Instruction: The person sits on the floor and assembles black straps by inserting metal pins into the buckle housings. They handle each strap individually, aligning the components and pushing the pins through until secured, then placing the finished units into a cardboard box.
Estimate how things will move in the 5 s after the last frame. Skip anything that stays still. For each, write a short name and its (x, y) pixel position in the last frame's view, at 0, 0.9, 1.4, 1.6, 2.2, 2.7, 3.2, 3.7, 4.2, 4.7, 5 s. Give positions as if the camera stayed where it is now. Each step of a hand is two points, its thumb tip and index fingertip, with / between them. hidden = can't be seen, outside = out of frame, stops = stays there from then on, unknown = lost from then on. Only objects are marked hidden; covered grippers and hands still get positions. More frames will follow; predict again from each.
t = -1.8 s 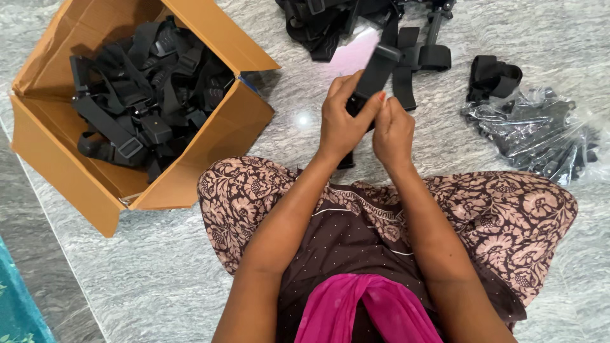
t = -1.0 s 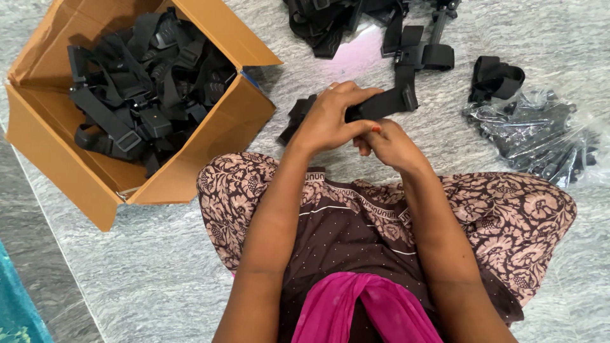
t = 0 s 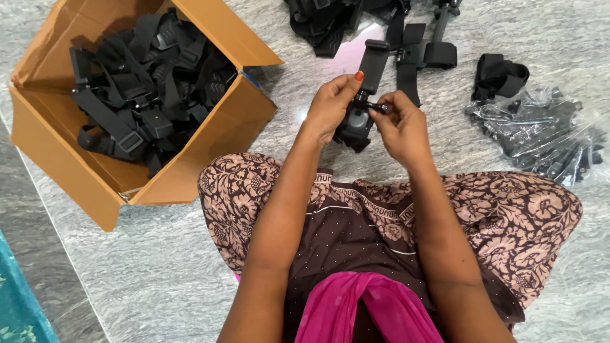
black strap with phone clamp: (363, 101) (364, 103) (363, 104) (364, 104) (366, 101) (362, 100) (368, 99) (370, 100) (377, 110) (383, 88) (396, 79)
left hand: (359, 75)/(369, 82) (359, 74)/(368, 86) (360, 76)/(367, 87) (359, 77)/(367, 89) (357, 72)/(370, 84) (354, 72)/(366, 81) (363, 74)/(371, 83) (363, 72)/(372, 82) (373, 75)/(383, 88) (362, 62)/(380, 76) (372, 58)/(391, 76)
right hand: (370, 110)/(377, 111) (385, 108)/(385, 108) (384, 108)/(385, 112) (392, 101)/(392, 105) (401, 102)/(397, 98) (400, 102)/(408, 88) (393, 101)/(390, 110) (403, 109)/(402, 92) (387, 128)/(401, 105) (398, 101)/(412, 76) (425, 81)/(425, 82)

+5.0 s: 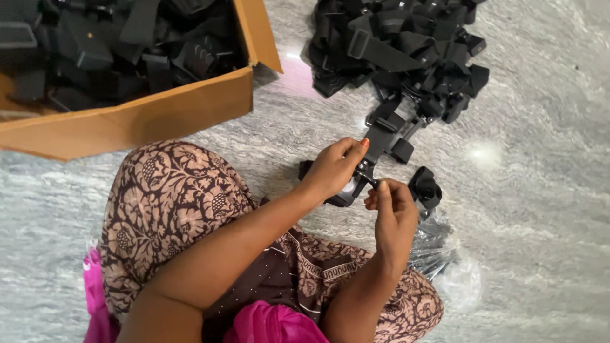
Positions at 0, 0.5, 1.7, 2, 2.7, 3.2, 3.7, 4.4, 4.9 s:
left hand: (365, 143)/(362, 160) (365, 137)/(365, 148) (371, 139)/(371, 155) (369, 138)/(367, 155) (360, 130)/(361, 154) (365, 133)/(359, 159) (368, 136)/(360, 161) stops
right hand: (383, 183)/(378, 180) (383, 183)/(386, 174) (393, 179)/(385, 174) (403, 185)/(404, 174) (393, 185)/(396, 179) (380, 188)/(391, 179) (384, 183)/(397, 172) (387, 183)/(392, 177) (381, 186)/(389, 177)

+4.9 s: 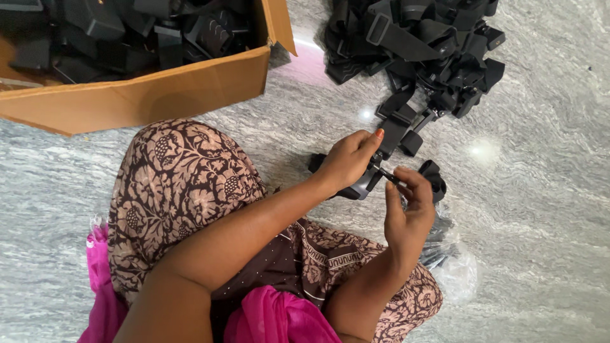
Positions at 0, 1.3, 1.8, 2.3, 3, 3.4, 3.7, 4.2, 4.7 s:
black strap with phone clamp: (376, 162) (377, 165) (375, 165) (379, 165) (375, 165) (375, 167) (372, 180) (367, 187) (407, 193)
left hand: (380, 133)/(368, 157) (377, 134)/(368, 160) (375, 134)/(373, 155) (383, 140)/(376, 159) (380, 139)/(375, 153) (383, 143)/(374, 162) (383, 142)/(387, 146) (374, 135)/(382, 160) (390, 161)/(366, 184)
right hand: (392, 184)/(400, 176) (415, 178)/(392, 195) (399, 181)/(400, 176) (417, 183)/(396, 182) (387, 186)/(387, 186) (387, 188)/(388, 187) (408, 184)/(391, 185) (383, 183)/(383, 163) (413, 187)/(420, 179)

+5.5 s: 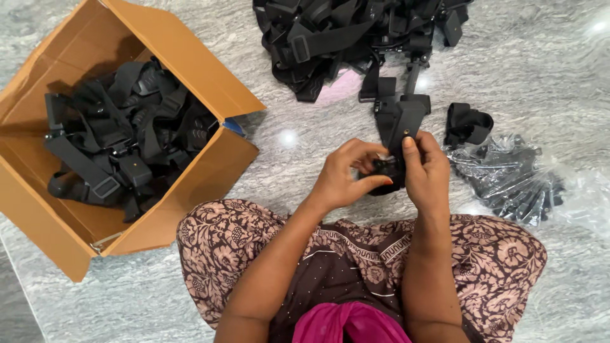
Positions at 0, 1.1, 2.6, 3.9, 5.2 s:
black strap with phone clamp: (398, 148) (378, 140) (377, 139) (117, 117) (95, 115)
left hand: (385, 181)/(379, 158) (373, 157)/(370, 167) (371, 159)/(359, 175) (102, 133)/(137, 135) (12, 59)/outside
right hand: (408, 139)/(402, 136) (393, 144)/(397, 131) (389, 140)/(392, 134) (398, 166)/(419, 137) (363, 191)/(377, 158)

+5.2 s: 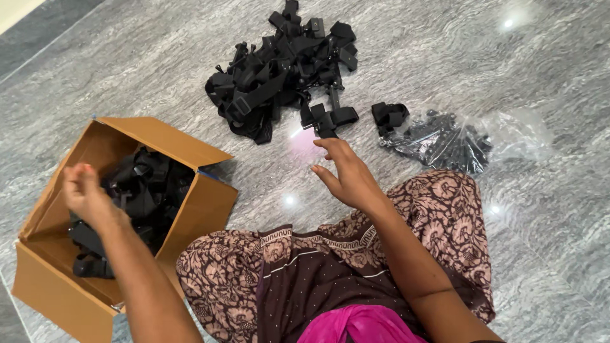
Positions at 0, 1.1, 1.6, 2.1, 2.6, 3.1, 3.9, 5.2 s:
black strap with phone clamp: (332, 88) (332, 88) (332, 88) (332, 88) (332, 88) (344, 100) (300, 133) (292, 153)
black strap with mounting plate: (326, 120) (326, 120) (326, 120) (326, 120) (340, 120) (353, 138) (334, 131) (337, 140)
left hand: (88, 164)/(80, 161) (291, 194)/(284, 185) (295, 195)/(286, 186) (308, 182)/(301, 172) (304, 165)/(297, 155) (302, 160)/(298, 151) (313, 168)/(309, 137) (291, 146)/(291, 147)

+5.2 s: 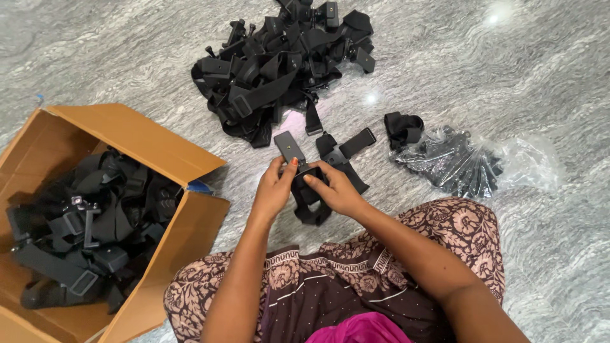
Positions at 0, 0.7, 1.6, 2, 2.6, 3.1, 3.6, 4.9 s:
black strap with phone clamp: (303, 178) (295, 160) (300, 178) (300, 167) (315, 175) (324, 179) (317, 187) (314, 181)
left hand: (294, 162)/(291, 160) (289, 155)/(281, 140) (293, 158)/(303, 153) (282, 151)/(295, 143) (314, 166)/(313, 156) (325, 178)/(323, 167) (320, 190)/(324, 175) (316, 172)/(313, 168)
right hand: (307, 180)/(305, 172) (309, 182)/(309, 162) (310, 175)/(312, 172) (311, 174)/(310, 162) (338, 161)/(338, 160) (340, 159)/(338, 187) (340, 174)/(335, 191) (321, 199)/(329, 189)

